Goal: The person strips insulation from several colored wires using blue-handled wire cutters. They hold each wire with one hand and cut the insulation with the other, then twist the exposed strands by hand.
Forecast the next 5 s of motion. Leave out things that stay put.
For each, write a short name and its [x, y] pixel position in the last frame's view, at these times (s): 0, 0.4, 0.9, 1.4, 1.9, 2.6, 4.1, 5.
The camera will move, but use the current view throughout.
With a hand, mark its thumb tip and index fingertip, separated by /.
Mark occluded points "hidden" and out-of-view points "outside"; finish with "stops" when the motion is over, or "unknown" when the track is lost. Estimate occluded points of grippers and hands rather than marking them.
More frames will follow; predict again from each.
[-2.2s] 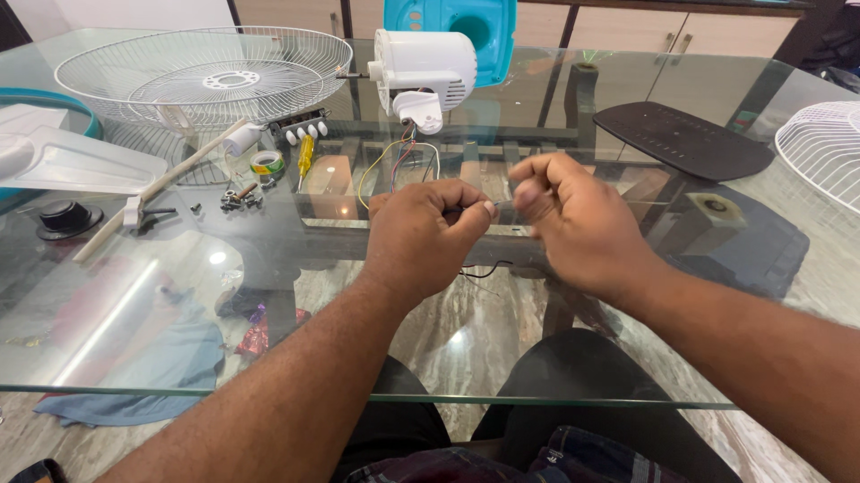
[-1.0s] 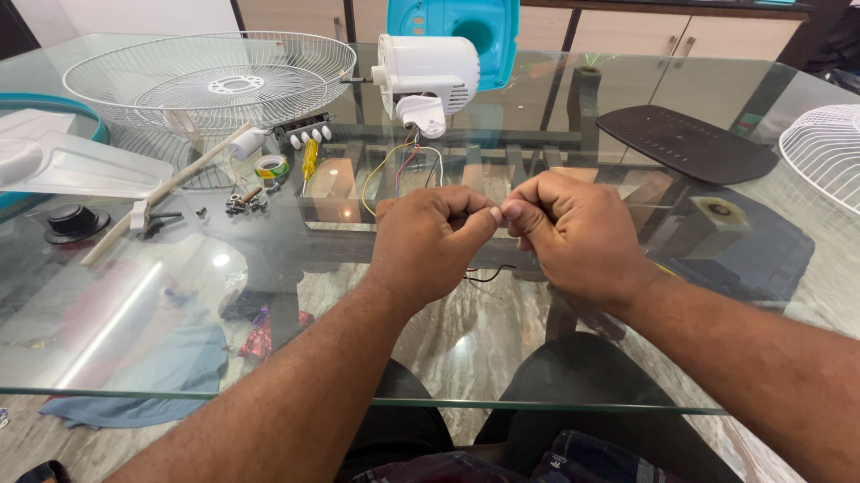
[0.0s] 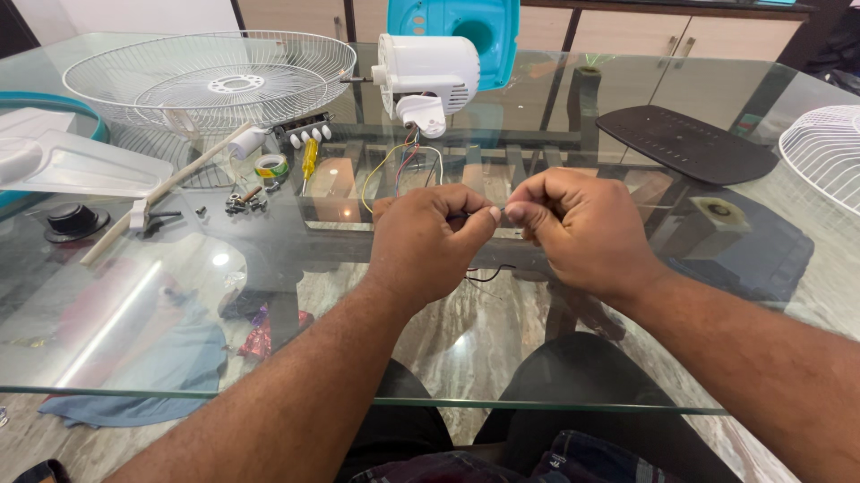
blue wire: [468, 215] [470, 219] [467, 217] [470, 224] [455, 210] [344, 205] [518, 187] [499, 180]
white wire: [441, 166] [441, 166] [441, 166] [441, 166] [441, 166] [441, 166] [441, 166] [474, 219]
left hand: [496, 215]/[489, 228] [501, 222]/[495, 230] [495, 213]/[488, 221] [505, 225]/[498, 232] [483, 209]/[480, 213] [313, 143]/[317, 150] [430, 235]/[434, 222] [444, 258]/[479, 236]
right hand: [512, 207]/[516, 212] [514, 186]/[529, 222] [509, 202]/[506, 199] [508, 182]/[523, 215] [546, 194]/[569, 215] [527, 214]/[556, 217] [613, 188]/[626, 157] [523, 248]/[494, 231]

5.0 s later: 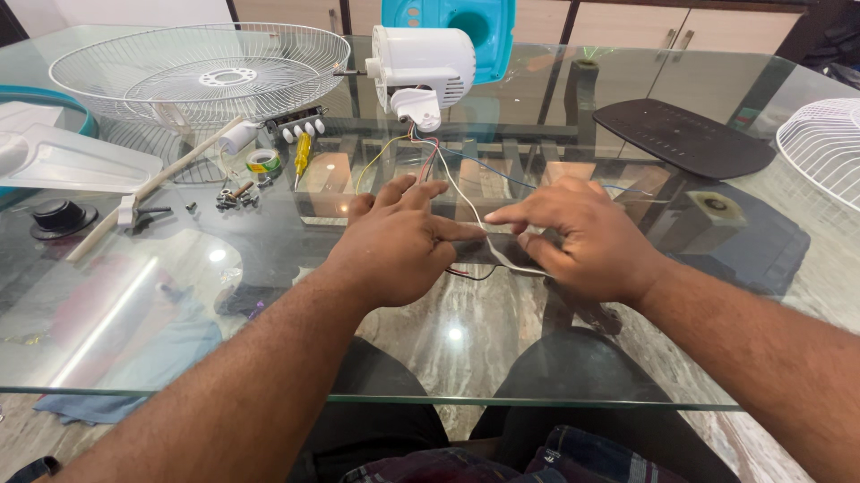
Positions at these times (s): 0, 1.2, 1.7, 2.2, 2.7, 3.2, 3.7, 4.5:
white wire: [474, 215] [475, 240] [491, 236] [490, 224] [495, 234] [491, 229] [532, 168] [522, 173]
left hand: [444, 254]/[479, 232] [491, 255]/[490, 217] [481, 243]/[473, 243] [473, 233]/[459, 234] [480, 245]/[469, 247] [478, 237]/[470, 225] [433, 230]/[446, 217] [433, 238]/[437, 217]
right hand: [524, 244]/[495, 226] [531, 242]/[543, 240] [502, 225]/[520, 247] [513, 229]/[515, 205] [512, 217]/[527, 237] [506, 229]/[513, 225] [662, 191]/[674, 194] [567, 228]/[569, 220]

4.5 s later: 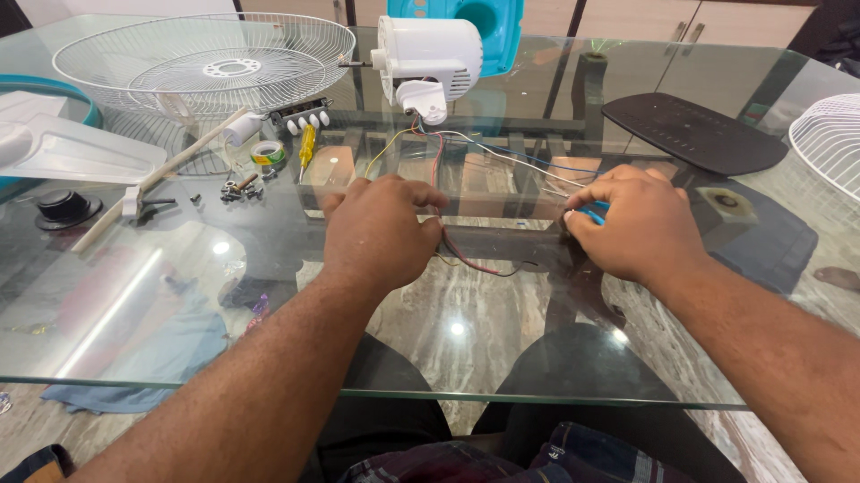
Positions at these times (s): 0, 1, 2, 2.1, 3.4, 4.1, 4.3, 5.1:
blue-handled scissors: [593, 211] [593, 211] [593, 211] [593, 211] [513, 227] [501, 222] [503, 221] [533, 187]
red wire: [439, 215] [439, 215] [469, 253] [469, 253] [451, 183] [440, 209] [443, 208] [461, 188]
left hand: [436, 230]/[441, 210] [445, 233]/[449, 219] [461, 255]/[468, 240] [463, 257]/[469, 242] [436, 196]/[437, 197] [461, 215]/[447, 217] [463, 215]/[445, 212] [450, 200]/[454, 190]
right hand: [573, 221]/[575, 214] [594, 259]/[539, 239] [767, 274]/[746, 252] [730, 257]/[716, 232] [534, 231]/[527, 212] [525, 234]/[509, 195] [523, 230]/[497, 199] [515, 218]/[532, 196]

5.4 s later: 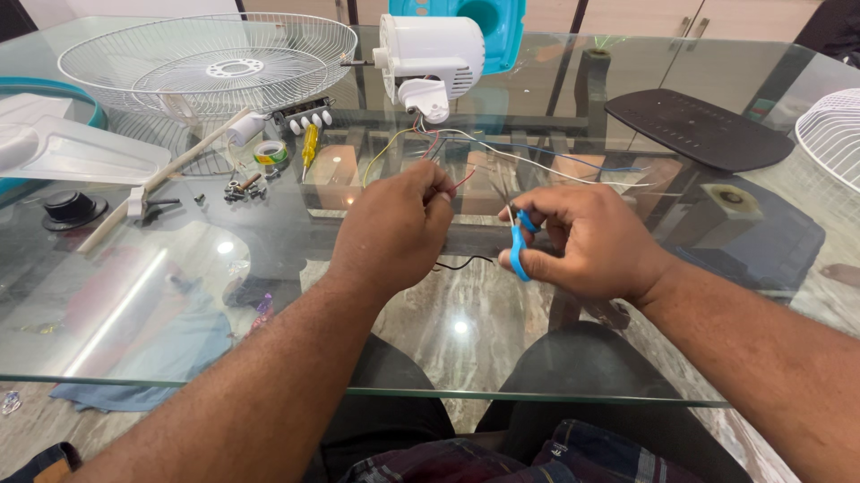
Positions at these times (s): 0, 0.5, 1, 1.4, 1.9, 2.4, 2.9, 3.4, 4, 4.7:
blue-handled scissors: [516, 227] [529, 192] [515, 228] [509, 227] [510, 228] [508, 231] [510, 232] [510, 232] [508, 233] [533, 219]
red wire: [458, 184] [463, 186] [474, 186] [480, 195] [480, 196] [475, 203] [477, 199] [476, 200] [475, 202] [474, 192]
left hand: [442, 199]/[445, 193] [455, 195]/[456, 186] [462, 196]/[461, 187] [470, 203]/[470, 194] [471, 205]/[471, 199] [475, 211]/[466, 204] [476, 210]/[463, 207] [474, 211]/[457, 212] [473, 212]/[452, 214] [469, 205]/[465, 203]
right hand: [508, 265]/[510, 222] [524, 220]/[532, 193] [519, 261]/[520, 221] [515, 263]/[511, 221] [516, 260]/[509, 225] [514, 265]/[510, 224] [515, 263]/[513, 229] [513, 264]/[509, 228] [513, 268]/[511, 234] [539, 249]/[538, 212]

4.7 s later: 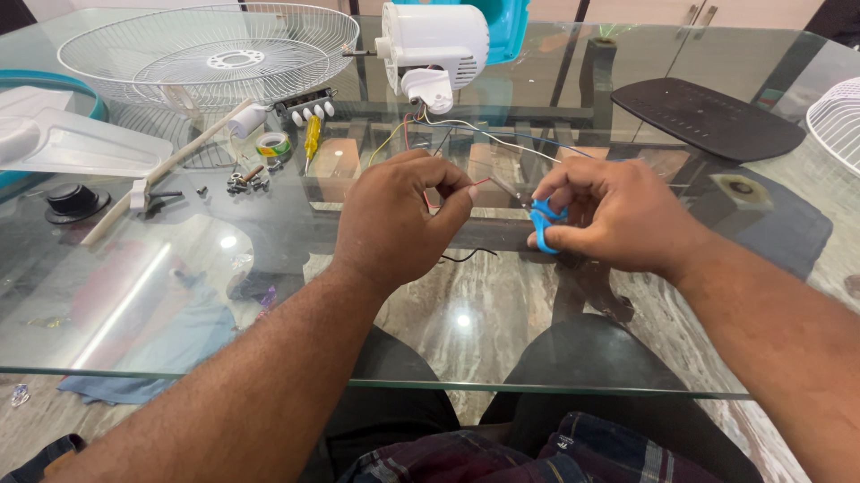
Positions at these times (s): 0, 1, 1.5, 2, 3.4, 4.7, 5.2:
blue-handled scissors: [535, 212] [527, 207] hidden hidden [530, 194] [481, 226] [482, 226]
red wire: [474, 184] [481, 211] [480, 214] [479, 210] [469, 187] [464, 175] [465, 175]
left hand: [470, 197]/[465, 195] [468, 219]/[465, 215] [471, 224]/[459, 221] [465, 220]/[451, 222] [458, 202]/[448, 205] [456, 184]/[452, 183] [456, 183]/[452, 181]
right hand: [540, 242]/[540, 204] [498, 212]/[485, 184] [488, 221]/[493, 218] [495, 216]/[505, 220] [557, 211]/[532, 188] [473, 240]/[471, 256] [472, 245]/[480, 263]

